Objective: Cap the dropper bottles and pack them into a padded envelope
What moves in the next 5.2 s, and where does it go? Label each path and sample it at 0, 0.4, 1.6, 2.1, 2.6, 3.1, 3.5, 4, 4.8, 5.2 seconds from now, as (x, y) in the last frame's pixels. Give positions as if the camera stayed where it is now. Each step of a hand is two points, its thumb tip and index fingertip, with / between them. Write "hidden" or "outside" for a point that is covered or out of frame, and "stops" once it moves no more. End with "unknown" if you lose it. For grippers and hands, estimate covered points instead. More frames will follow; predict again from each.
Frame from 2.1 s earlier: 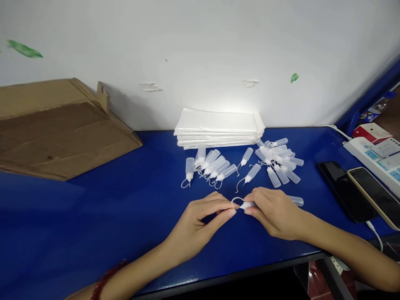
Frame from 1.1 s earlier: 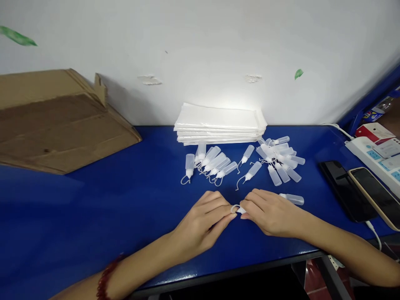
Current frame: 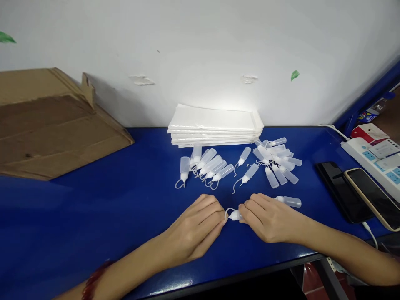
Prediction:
translucent dropper bottle: (241, 216) (227, 186) hidden hidden hidden hidden hidden hidden hidden hidden
translucent dropper bottle: (250, 172) (250, 172) (251, 184) (244, 196) (242, 198) (243, 198) (242, 198) (240, 202) (242, 217) (244, 204)
left hand: (222, 219)/(228, 227) (205, 190)/(209, 192) (215, 196)/(221, 190) (220, 203)/(225, 202) (220, 204)/(227, 203) (220, 205)/(226, 204) (219, 205)/(225, 204) (220, 208)/(226, 209) (223, 220)/(231, 224) (222, 209)/(229, 206)
right hand: (241, 216)/(240, 211) (245, 213)/(244, 190) (264, 186)/(246, 181) (260, 196)/(240, 192) (260, 198)/(240, 195) (262, 198)/(239, 196) (261, 198)/(240, 195) (259, 203)/(238, 200) (245, 215)/(238, 220) (255, 201)/(238, 205)

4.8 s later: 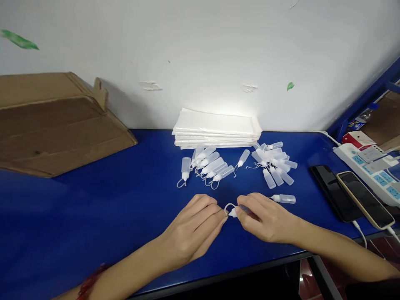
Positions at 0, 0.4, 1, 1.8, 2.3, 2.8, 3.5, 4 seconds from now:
translucent dropper bottle: (241, 212) (244, 199) (241, 205) (242, 220) (232, 186) (192, 162) hidden hidden
translucent dropper bottle: (243, 157) (243, 157) (243, 157) (243, 157) (243, 157) (247, 170) (254, 191) (251, 205)
left hand: (223, 215)/(231, 219) (223, 205)/(230, 202) (223, 208)/(228, 208) (225, 224)/(231, 234) (210, 193)/(213, 197) (199, 165)/(195, 159) (225, 202)/(231, 190) (229, 213)/(236, 213)
right hand: (244, 211)/(237, 216) (254, 198)/(238, 201) (252, 206)/(236, 208) (249, 218)/(237, 223) (245, 192)/(234, 180) (243, 160)/(240, 164) (250, 198)/(250, 195) (249, 210)/(245, 209)

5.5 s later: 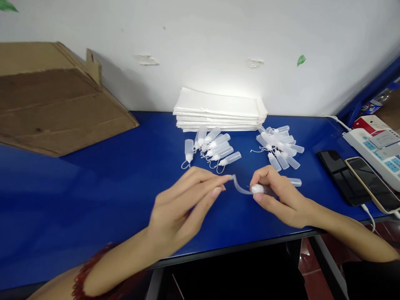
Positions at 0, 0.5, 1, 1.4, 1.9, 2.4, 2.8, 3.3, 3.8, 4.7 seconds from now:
translucent dropper bottle: (261, 190) (259, 200) (258, 200) (256, 205) (258, 209) (253, 211) (252, 210) (258, 214) (259, 208) (259, 208)
left hand: (217, 191)/(236, 182) (225, 193)/(237, 189) (233, 197)/(234, 202) (238, 206)/(241, 215) (239, 207)/(237, 220) (238, 208)/(237, 220) (236, 205)/(238, 217) (236, 213)/(247, 214) (240, 207)/(245, 209) (238, 206)/(245, 207)
right hand: (253, 195)/(253, 190) (249, 211)/(248, 207) (248, 212)/(247, 205) (248, 217)/(245, 211) (246, 222)/(244, 217) (246, 224)/(245, 218) (244, 220)/(245, 217) (251, 221)/(249, 215) (251, 214)/(243, 211) (252, 212)/(243, 206)

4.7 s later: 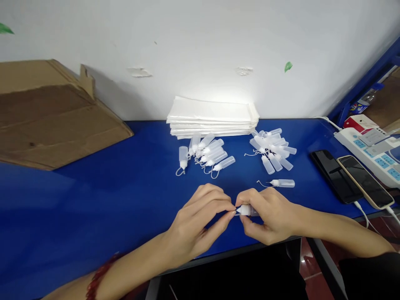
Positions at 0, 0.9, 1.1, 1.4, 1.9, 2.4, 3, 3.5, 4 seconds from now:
translucent dropper bottle: (250, 210) (196, 141) stops
translucent dropper bottle: (283, 183) (283, 183) (281, 183) (265, 184) (256, 190) (251, 192) (250, 196) stops
left hand: (232, 209)/(238, 210) (198, 150)/(202, 147) (205, 163)/(212, 159) (227, 191)/(234, 181) (228, 194)/(235, 197) (229, 198)/(236, 198) (229, 199)/(236, 201) stops
right hand: (245, 215)/(237, 209) (287, 181)/(275, 179) (285, 180)/(278, 184) (266, 187)/(263, 189) (254, 192)/(253, 192) (246, 196)/(247, 196) (251, 196)/(247, 199) stops

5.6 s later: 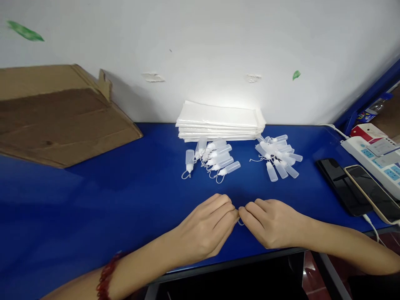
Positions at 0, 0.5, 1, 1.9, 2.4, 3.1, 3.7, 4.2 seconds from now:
translucent dropper bottle: (250, 214) (234, 174) (205, 148) hidden hidden hidden hidden hidden
translucent dropper bottle: (272, 172) (272, 170) (271, 169) (256, 189) (256, 197) (254, 200) (252, 204) (249, 204)
left hand: (233, 218)/(238, 228) (212, 179)/(214, 183) (199, 155)/(200, 151) (227, 195)/(231, 194) (232, 204)/(239, 203) (232, 205)/(237, 207) (232, 209)/(238, 213) (231, 203)/(237, 208)
right hand: (248, 217)/(246, 221) (256, 186)/(250, 170) (267, 174)/(268, 167) (258, 192)/(252, 189) (258, 203)/(249, 198) (253, 206)/(244, 201) (250, 210)/(241, 207) (249, 210)/(240, 207)

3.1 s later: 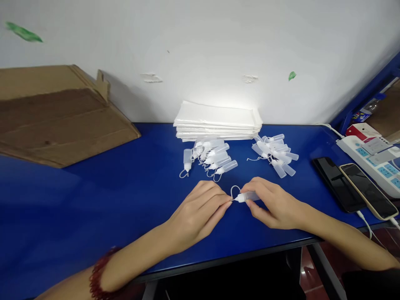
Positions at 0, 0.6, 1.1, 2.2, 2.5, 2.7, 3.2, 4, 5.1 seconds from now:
translucent dropper bottle: (249, 197) (247, 200) (245, 200) (242, 194) (199, 150) hidden hidden hidden hidden
translucent dropper bottle: hidden hidden hidden hidden hidden hidden (272, 154) (251, 186) (249, 204)
left hand: (228, 202)/(234, 203) (229, 205)/(234, 209) (227, 200)/(234, 204) (222, 193)/(226, 197) (199, 157)/(199, 161) (206, 156)/(204, 154) (221, 185)/(226, 182) (222, 189)/(226, 189) (228, 205)/(233, 207)
right hand: (249, 202)/(240, 197) (246, 206)/(237, 203) (245, 206)/(236, 204) (243, 202)/(243, 192) (265, 160)/(261, 148) (262, 160)/(258, 148) (267, 154)/(262, 153) (256, 186)/(248, 187) (253, 207)/(244, 208)

